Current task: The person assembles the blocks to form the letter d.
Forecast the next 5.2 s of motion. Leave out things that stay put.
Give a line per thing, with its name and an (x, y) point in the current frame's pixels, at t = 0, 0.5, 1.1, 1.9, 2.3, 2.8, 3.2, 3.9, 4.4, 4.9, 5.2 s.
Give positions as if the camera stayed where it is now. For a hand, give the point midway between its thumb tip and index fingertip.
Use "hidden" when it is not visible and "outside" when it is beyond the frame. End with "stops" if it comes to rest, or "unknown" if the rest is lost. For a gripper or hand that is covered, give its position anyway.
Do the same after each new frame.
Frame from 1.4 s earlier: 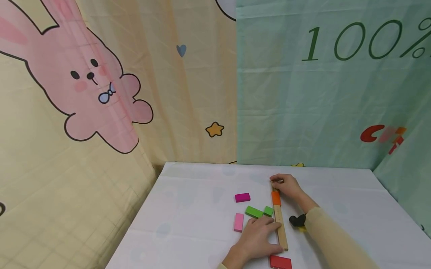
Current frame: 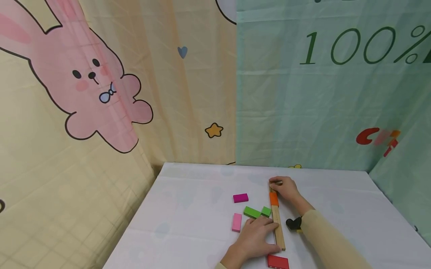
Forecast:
left hand: (281, 239) (281, 239) (281, 239) (280, 241) (281, 239) (273, 226) (264, 216) (258, 209) (255, 208) (252, 212) (252, 214)
right hand: (269, 184) (269, 185) (269, 187) (270, 191) (274, 201) (275, 211) (274, 217) stops

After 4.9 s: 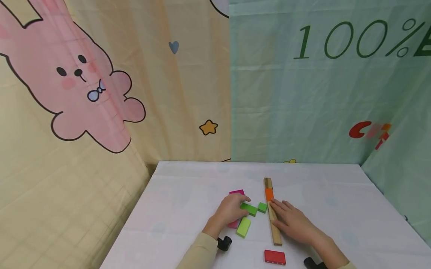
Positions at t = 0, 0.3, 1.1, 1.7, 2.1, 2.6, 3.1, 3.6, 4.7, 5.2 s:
long green block: (249, 209) (249, 209) (249, 209) (250, 207) (249, 202) (251, 199) (254, 200) (258, 200) stops
left hand: (248, 209) (249, 211) (249, 211) (249, 209) (247, 204) (248, 203) (252, 203) (256, 204) stops

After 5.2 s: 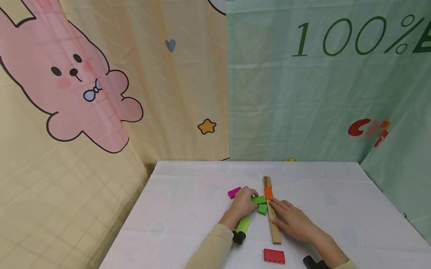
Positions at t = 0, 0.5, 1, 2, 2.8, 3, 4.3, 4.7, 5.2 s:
left hand: (257, 203) (256, 202) (249, 199) (233, 193) (235, 195) stops

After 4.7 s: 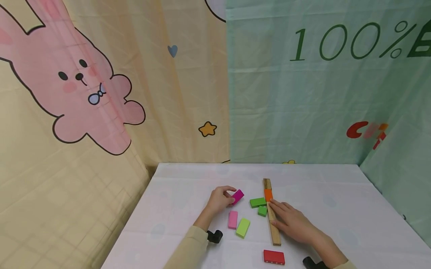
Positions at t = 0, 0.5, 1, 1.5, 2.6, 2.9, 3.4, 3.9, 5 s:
magenta block: (237, 197) (236, 199) (239, 202) (242, 207) (245, 209) stops
left hand: (235, 197) (236, 198) (238, 201) (241, 205) (244, 208) (244, 208) (244, 208) (244, 207) (245, 222)

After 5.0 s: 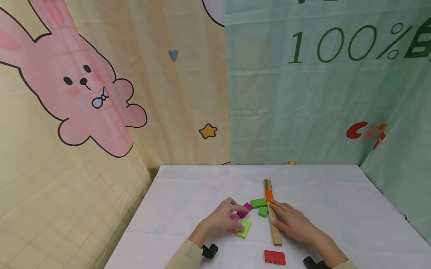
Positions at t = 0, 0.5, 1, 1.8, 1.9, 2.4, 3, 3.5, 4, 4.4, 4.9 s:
lime green block: (244, 229) (244, 228) (243, 229) (239, 229) (239, 230) (239, 228) (238, 226) (237, 225) stops
left hand: (246, 222) (245, 231) (243, 231) (240, 233) (240, 233) (239, 231) (239, 229) (238, 229) stops

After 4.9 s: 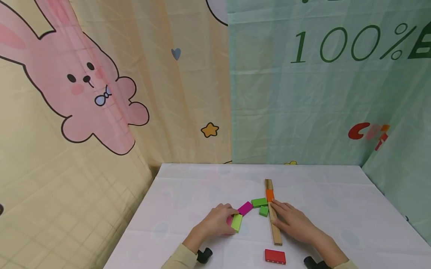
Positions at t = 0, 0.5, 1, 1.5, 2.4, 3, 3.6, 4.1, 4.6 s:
light pink block: (229, 220) (229, 220) (229, 220) (226, 224) (224, 226) (221, 226) (221, 227) (225, 231) (225, 233)
left hand: (237, 225) (236, 225) (233, 223) (228, 226) (225, 229) (222, 227) (221, 222) (223, 228) (225, 234)

